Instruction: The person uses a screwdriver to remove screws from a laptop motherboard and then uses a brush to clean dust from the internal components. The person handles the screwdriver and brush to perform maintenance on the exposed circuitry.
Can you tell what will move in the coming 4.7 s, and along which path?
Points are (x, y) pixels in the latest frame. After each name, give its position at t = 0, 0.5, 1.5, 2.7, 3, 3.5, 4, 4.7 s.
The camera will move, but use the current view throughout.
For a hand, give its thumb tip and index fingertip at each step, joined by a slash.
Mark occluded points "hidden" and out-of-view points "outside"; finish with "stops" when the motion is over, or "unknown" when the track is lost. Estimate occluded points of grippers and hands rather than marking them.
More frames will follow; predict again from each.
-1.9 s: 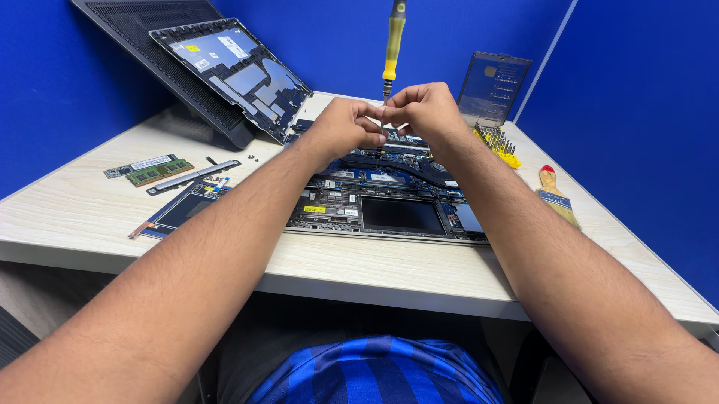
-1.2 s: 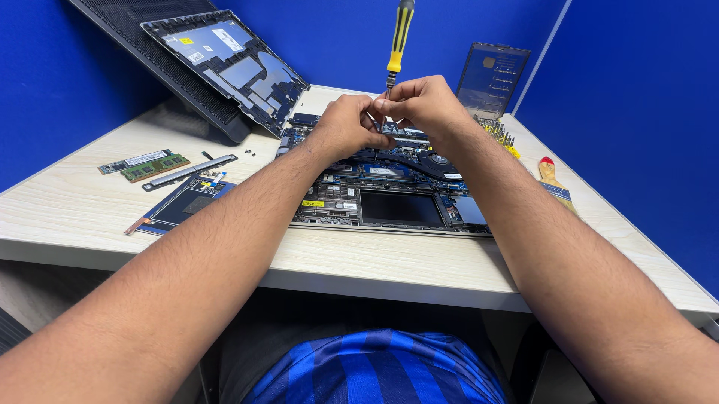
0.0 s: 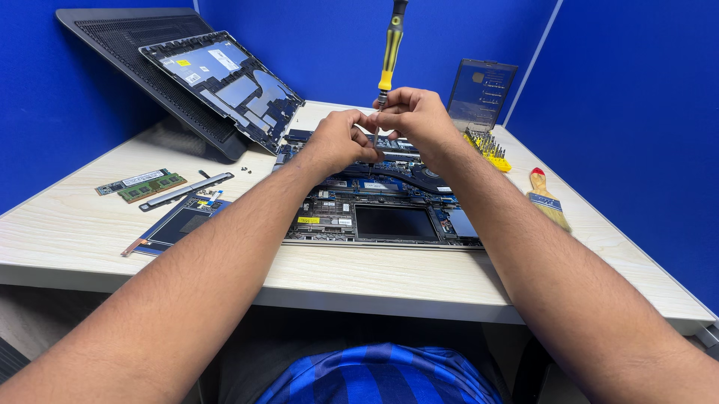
yellow and black screwdriver: (384, 84) (380, 87) (391, 79) (398, 73) (400, 75) (401, 76) (394, 81) (388, 81)
left hand: (379, 159)/(375, 133) (368, 154)/(374, 131) (354, 145)/(357, 143) (345, 158)/(357, 163) (354, 162)/(360, 160) (350, 158)/(361, 157) (348, 163)/(359, 164) (350, 161)/(357, 165)
right hand: (377, 116)/(378, 109) (374, 119)/(372, 106) (374, 109)/(379, 119) (383, 103)/(386, 113) (385, 105)/(389, 113) (385, 106)/(389, 114) (378, 112)/(383, 121) (374, 113)/(379, 121)

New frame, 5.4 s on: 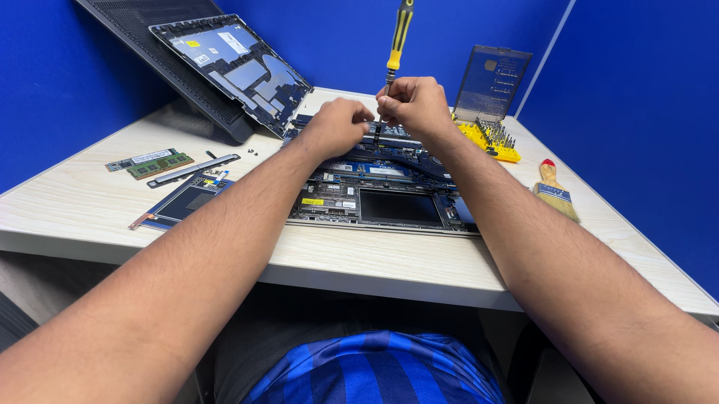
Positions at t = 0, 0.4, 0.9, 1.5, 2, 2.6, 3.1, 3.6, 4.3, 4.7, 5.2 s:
left hand: (367, 128)/(370, 117) (383, 129)/(380, 130) (381, 131)/(378, 129) (381, 136)/(371, 134) (380, 140)/(372, 134) (379, 141)/(367, 139) (385, 147)/(366, 147) (381, 139)/(381, 138) (382, 141)/(372, 142) (381, 143)/(370, 144) (379, 146)/(366, 143)
right hand: (381, 97)/(380, 100) (384, 101)/(390, 100) (380, 106)/(383, 107) (378, 119)/(384, 120) (376, 123)/(382, 126) (378, 124)/(379, 127) (376, 111)/(384, 116) (375, 112)/(379, 118) (376, 116)/(380, 120) stops

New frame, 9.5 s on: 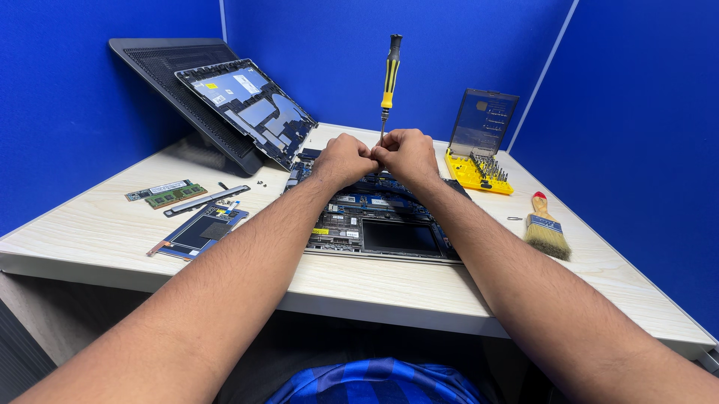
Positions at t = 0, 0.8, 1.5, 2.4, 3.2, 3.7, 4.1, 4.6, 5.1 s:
left hand: (376, 169)/(368, 169) (376, 173)/(368, 173) (376, 173)/(368, 171) (375, 172)/(369, 170) (386, 174)/(368, 171) (376, 164)/(376, 163) (383, 167)/(378, 165) (378, 160)/(370, 133) (368, 150)/(371, 122)
right hand: (378, 152)/(382, 152) (378, 156)/(382, 156) (377, 157)/(382, 156) (377, 157)/(381, 155) (378, 148)/(382, 148) (382, 149)/(384, 137) (378, 143)/(382, 139) (379, 139)/(387, 127) (387, 139)/(386, 132)

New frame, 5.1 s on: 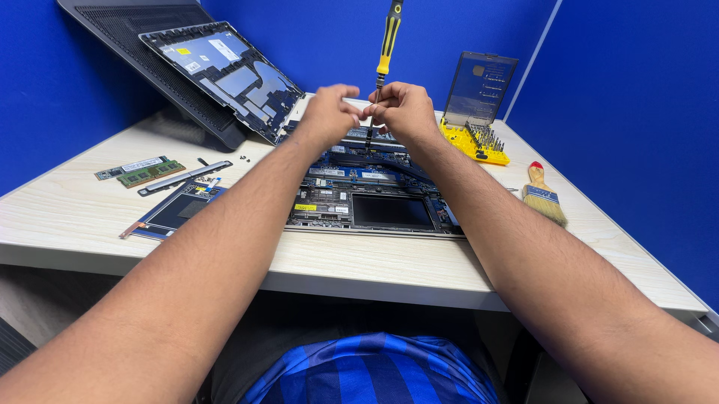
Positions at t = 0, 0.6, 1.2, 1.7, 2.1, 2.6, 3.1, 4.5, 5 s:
yellow and black screwdriver: (383, 68) (346, 61) (339, 61) (336, 62) (336, 63) (337, 63) (338, 63) (339, 63) (333, 65)
left hand: (354, 121)/(357, 91) (331, 131)/(335, 121) (326, 130)/(329, 121) (327, 132)/(328, 125) (326, 132)/(328, 126) (327, 134)/(328, 127) (327, 132)/(328, 126) (336, 142)/(324, 135) (325, 132)/(337, 116)
right hand: (374, 109)/(373, 102) (338, 93)/(338, 96) (334, 94)/(334, 98) (331, 96)/(332, 100) (330, 96)/(333, 102) (332, 96)/(333, 101) (333, 98)/(334, 102) (327, 99)/(330, 103) (325, 104)/(336, 102)

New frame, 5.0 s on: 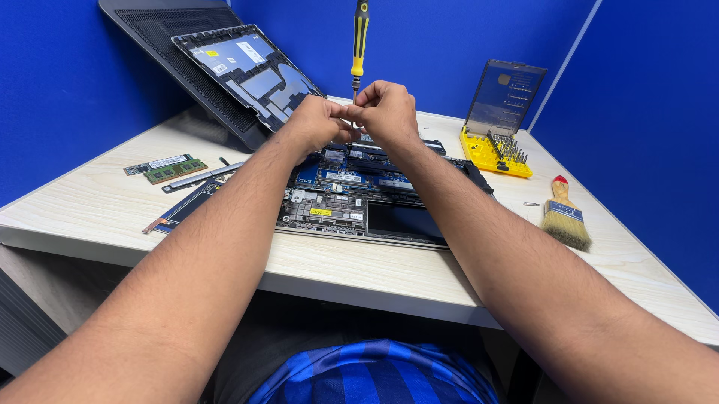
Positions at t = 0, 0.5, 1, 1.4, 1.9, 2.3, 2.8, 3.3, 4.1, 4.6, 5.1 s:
yellow and black screwdriver: (357, 71) (357, 68) (356, 67) (357, 69) (361, 67) (362, 68) (360, 68) (362, 68) (397, 40) (372, 66) (373, 68)
left hand: (347, 137)/(359, 121) (351, 137)/(357, 115) (353, 140)/(352, 122) (346, 137)/(355, 117) (351, 139)/(353, 125) (354, 137)/(355, 117) (359, 143)/(360, 131) (355, 139)/(359, 130) (371, 114)/(375, 109) (359, 138)/(358, 132) (359, 142)/(357, 134)
right hand: (347, 109)/(359, 108) (353, 111)/(355, 108) (345, 108)/(349, 107) (350, 109)/(355, 100) (353, 102)/(356, 102) (360, 103)/(363, 89) (354, 102)/(358, 99) (359, 104)/(356, 92) (383, 66)/(383, 77) (363, 92)/(364, 99) (363, 96)/(365, 102)

